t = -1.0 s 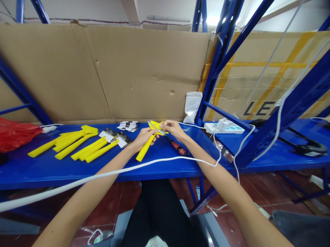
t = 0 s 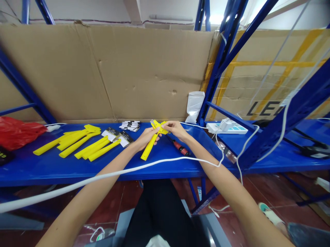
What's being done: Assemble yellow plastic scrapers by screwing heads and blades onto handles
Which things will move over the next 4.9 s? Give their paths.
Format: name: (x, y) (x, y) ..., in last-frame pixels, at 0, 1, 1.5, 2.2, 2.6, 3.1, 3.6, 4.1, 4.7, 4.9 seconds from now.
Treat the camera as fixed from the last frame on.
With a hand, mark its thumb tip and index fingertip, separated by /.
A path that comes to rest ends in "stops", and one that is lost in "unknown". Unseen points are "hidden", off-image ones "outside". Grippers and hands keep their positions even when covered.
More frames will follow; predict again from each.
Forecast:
yellow scraper handle with blade: (151, 143) (151, 143) (151, 143) (151, 144) (150, 141) (149, 139) (143, 130) (144, 133) (146, 137) (147, 138)
yellow scraper head plate: (159, 128) (159, 128) (160, 128) (160, 127) (159, 126) (158, 124) (144, 114) (147, 118) (152, 124) (154, 125)
left hand: (162, 126)/(160, 131) (161, 126)/(161, 131) (162, 127)/(160, 132) (163, 127)/(161, 133) (162, 124)/(158, 133) (161, 124)/(157, 132) (147, 114)/(146, 121) (151, 116)/(148, 124) (155, 122)/(152, 128) (157, 124)/(153, 129)
right hand: (160, 127)/(163, 129) (160, 126)/(163, 129) (162, 126)/(163, 129) (162, 127)/(162, 127) (162, 126)/(163, 125) (163, 125)/(164, 126) (157, 135)/(159, 135) (153, 143)/(153, 143) (168, 110)/(169, 112) (171, 107)/(172, 109)

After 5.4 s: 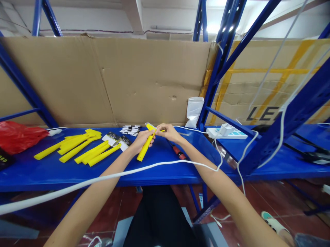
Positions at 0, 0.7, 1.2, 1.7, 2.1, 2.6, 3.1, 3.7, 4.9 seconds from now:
yellow scraper handle with blade: (147, 143) (147, 145) (146, 142) (143, 138) (145, 141) (146, 145) (146, 149) (147, 149) (156, 134)
yellow scraper head plate: (153, 129) (153, 130) (152, 128) (146, 122) (151, 125) (154, 130) (159, 137) (160, 137) (161, 132)
left hand: (158, 129)/(155, 134) (157, 130)/(156, 135) (155, 126)/(152, 132) (149, 120)/(147, 127) (154, 124)/(151, 130) (157, 129)/(154, 135) (162, 135)/(158, 142) (162, 136)/(158, 143) (157, 138)/(163, 135)
right hand: (154, 134)/(157, 134) (155, 135)/(157, 131) (157, 126)/(159, 127) (153, 146)/(152, 144) (155, 145)/(156, 147) (165, 120)/(163, 122) (155, 131)/(155, 133) (154, 133)/(157, 131) (159, 129)/(160, 127)

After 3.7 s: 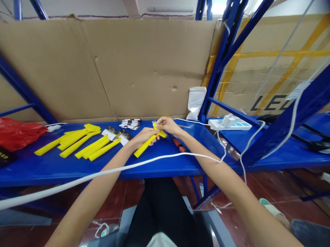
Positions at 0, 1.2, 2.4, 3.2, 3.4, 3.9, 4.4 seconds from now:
yellow scraper handle with blade: (147, 143) (156, 127) (138, 127) (141, 131) (141, 131) (144, 133) (144, 135)
yellow scraper head plate: (160, 130) (161, 125) (144, 110) (150, 115) (148, 116) (151, 118) (152, 120)
left hand: (162, 129)/(159, 136) (157, 131)/(163, 128) (143, 114)/(138, 112) (148, 118)/(144, 116) (147, 119)/(143, 117) (151, 121)/(146, 119) (153, 123)/(149, 120)
right hand: (154, 126)/(157, 124) (159, 121)/(160, 120) (154, 138)/(150, 138) (154, 139)/(153, 140) (155, 130)/(155, 131) (159, 119)/(159, 120) (157, 122)/(159, 123)

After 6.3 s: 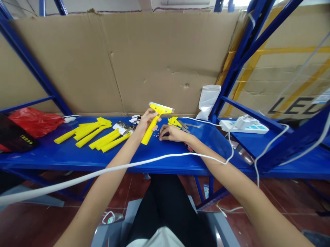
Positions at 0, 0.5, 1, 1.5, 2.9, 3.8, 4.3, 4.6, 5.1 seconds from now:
yellow scraper handle with blade: (152, 127) (151, 126) (154, 131) (156, 135) (157, 136) (157, 136) (155, 130) (152, 127) (157, 134)
yellow scraper head plate: (160, 110) (158, 110) (164, 117) (167, 122) (169, 124) (169, 124) (164, 114) (160, 111) (168, 121)
left hand: (159, 114)/(154, 111) (157, 113)/(152, 111) (164, 120)/(161, 117) (167, 125)/(165, 123) (168, 126)/(166, 124) (169, 126)/(166, 123) (164, 118)/(159, 115) (159, 115)/(154, 113) (167, 123)/(163, 120)
right hand: (160, 140)/(159, 140) (162, 132)/(163, 133) (174, 110)/(176, 113) (166, 121)/(168, 121) (166, 121)/(169, 123) (165, 121)/(169, 121) (169, 115)/(168, 115) (177, 108)/(176, 114) (192, 144)/(191, 143)

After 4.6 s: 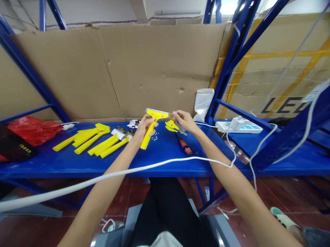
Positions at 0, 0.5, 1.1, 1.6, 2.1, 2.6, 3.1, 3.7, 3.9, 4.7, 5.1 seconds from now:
yellow scraper handle with blade: (150, 132) (155, 138) (159, 144) stops
yellow scraper head plate: (157, 115) (165, 125) (173, 134) stops
red and black screwdriver: (184, 145) (188, 145) (207, 140) (202, 143) stops
left hand: (155, 120)/(150, 117) (164, 127)/(160, 125) (172, 136)/(168, 134) stops
right hand: (172, 113)/(172, 118) (189, 147)/(188, 145) (209, 140)/(214, 137) (202, 142)/(206, 139) (198, 145)/(202, 138) (198, 142)/(206, 137) (197, 143)/(208, 137) (195, 144)/(205, 136) stops

